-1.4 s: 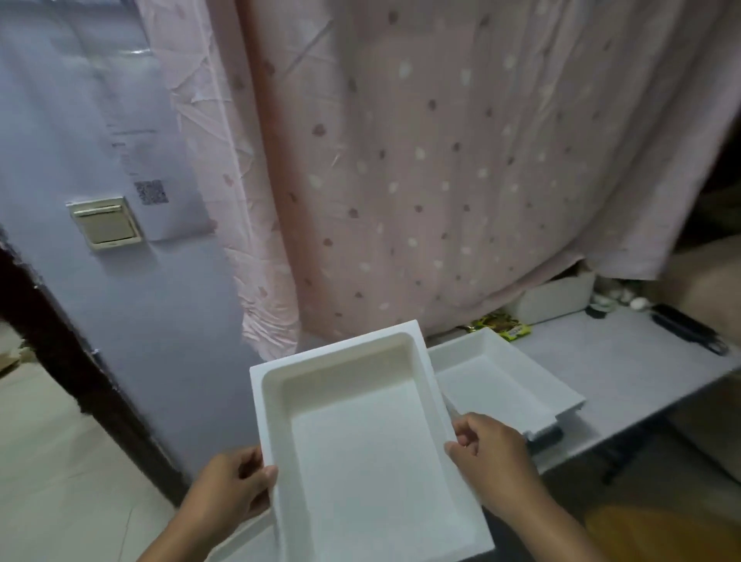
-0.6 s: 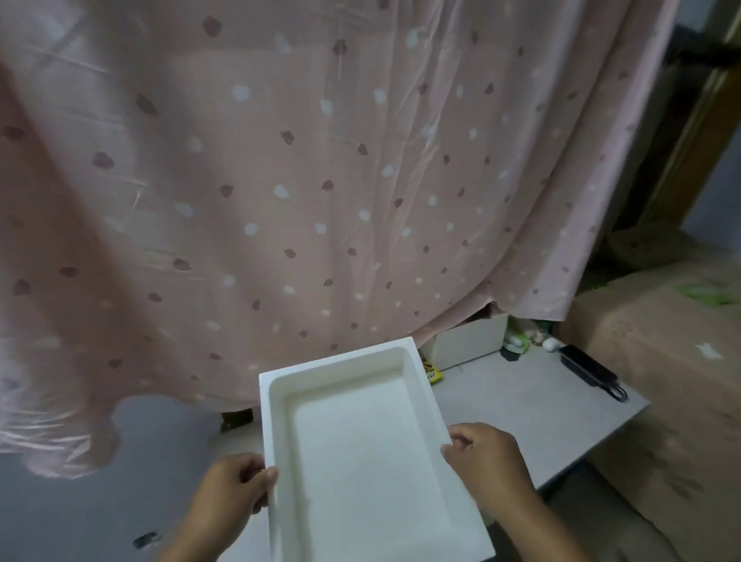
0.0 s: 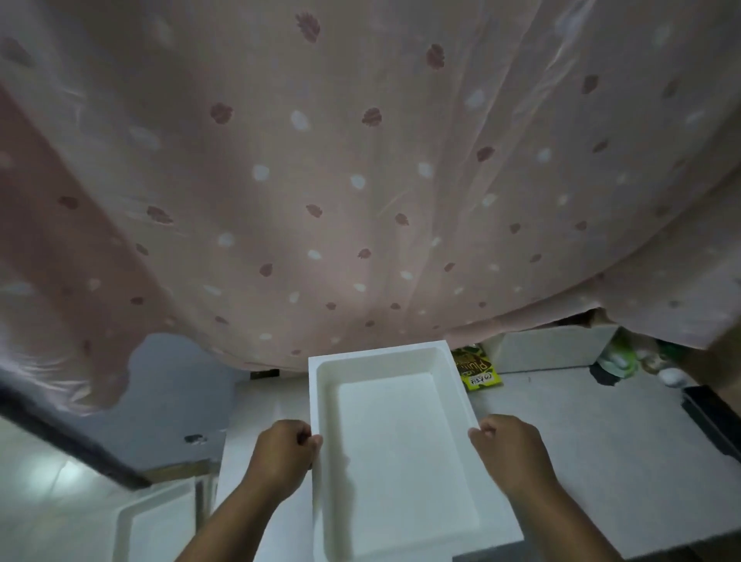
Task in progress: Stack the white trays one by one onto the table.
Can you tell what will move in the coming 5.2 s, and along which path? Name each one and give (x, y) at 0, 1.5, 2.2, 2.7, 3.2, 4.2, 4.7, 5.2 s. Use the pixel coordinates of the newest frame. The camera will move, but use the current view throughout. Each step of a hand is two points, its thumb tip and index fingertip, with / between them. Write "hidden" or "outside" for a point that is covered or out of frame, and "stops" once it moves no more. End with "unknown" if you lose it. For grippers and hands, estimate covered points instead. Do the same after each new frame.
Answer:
white plastic tray: (403, 454) (399, 500) (395, 495) (445, 432) stops
white plastic tray: (156, 527) (156, 527) (156, 527) (156, 527) (156, 527) (156, 527) (156, 527) (148, 548)
left hand: (316, 435)/(311, 461) (314, 466)/(317, 478) (309, 460)/(301, 469) outside outside outside outside outside
right hand: (476, 430)/(495, 451) (459, 443)/(465, 453) (439, 414)/(444, 399) (250, 479)/(245, 474) outside (44, 540)/(50, 547) (165, 540)/(171, 542) (189, 530)/(190, 535)

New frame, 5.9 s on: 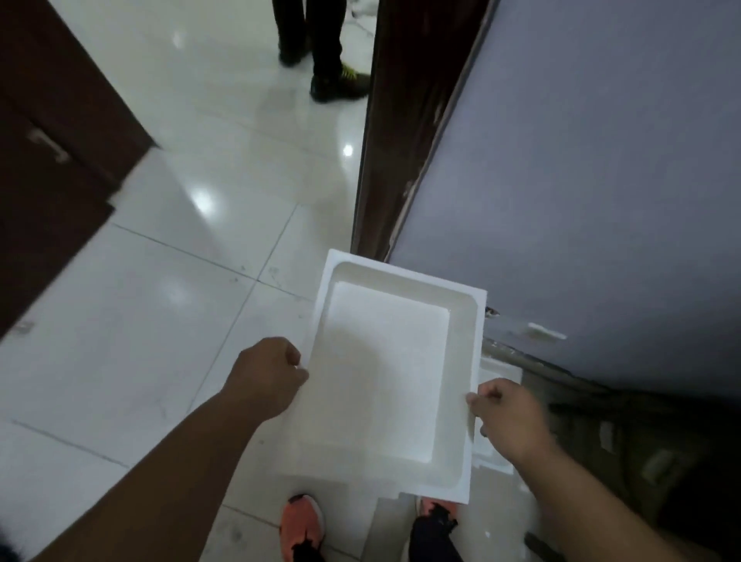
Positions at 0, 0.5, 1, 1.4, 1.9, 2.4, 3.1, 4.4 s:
white plastic tray: (388, 377) outside hidden hidden hidden hidden outside outside
right hand: (469, 391)/(473, 404) outside unknown

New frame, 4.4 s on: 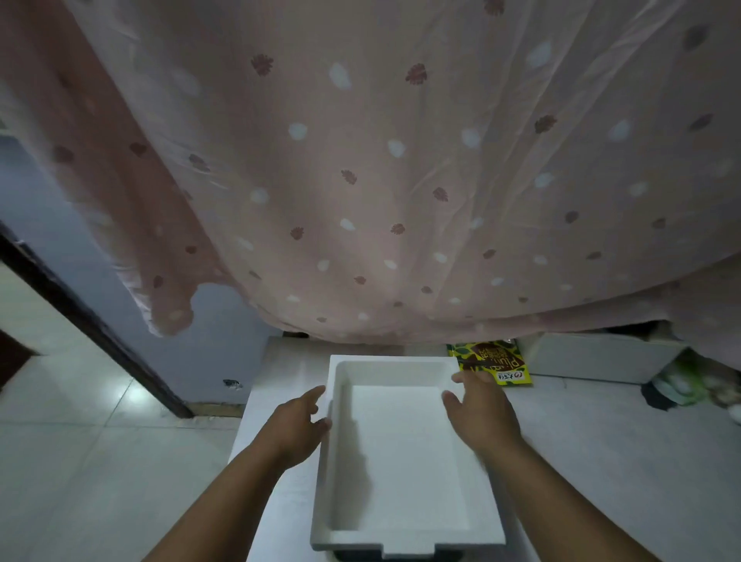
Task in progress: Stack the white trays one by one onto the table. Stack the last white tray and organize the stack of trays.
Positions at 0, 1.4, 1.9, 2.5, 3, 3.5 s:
white plastic tray: (252, 463) (252, 463) (252, 463) (252, 463) (266, 460) (230, 449)
left hand: (329, 417)/(322, 383) outside (67, 389)/(51, 416) (192, 464)/(193, 465) (237, 465)/(236, 467) (198, 444)/(198, 447)
right hand: (447, 391)/(453, 378) (75, 403)/(78, 422) (129, 386)/(133, 402) (250, 477)/(255, 482) (300, 468)/(305, 471) (271, 457)/(277, 463)

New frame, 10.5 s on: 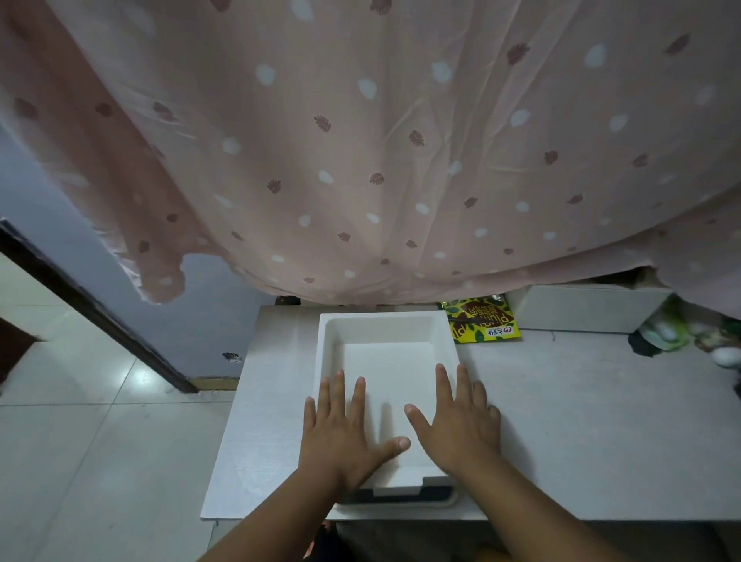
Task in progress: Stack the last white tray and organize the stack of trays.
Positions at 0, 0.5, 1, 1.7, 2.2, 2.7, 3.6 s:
white plastic tray: (389, 400) (394, 405) (393, 405) (391, 392) (394, 404) (399, 397) (409, 388)
left hand: (407, 436)/(359, 370) (373, 347)/(353, 309) (371, 342)/(352, 304) (393, 484)/(389, 449) (383, 471)/(369, 472) (385, 470)/(373, 468) (393, 424)/(386, 420)
right hand: (410, 403)/(442, 362) (403, 337)/(417, 307) (403, 338)/(420, 306) (416, 395)/(408, 386) (419, 486)/(424, 494) (424, 539)/(418, 512) (411, 508)/(405, 470)

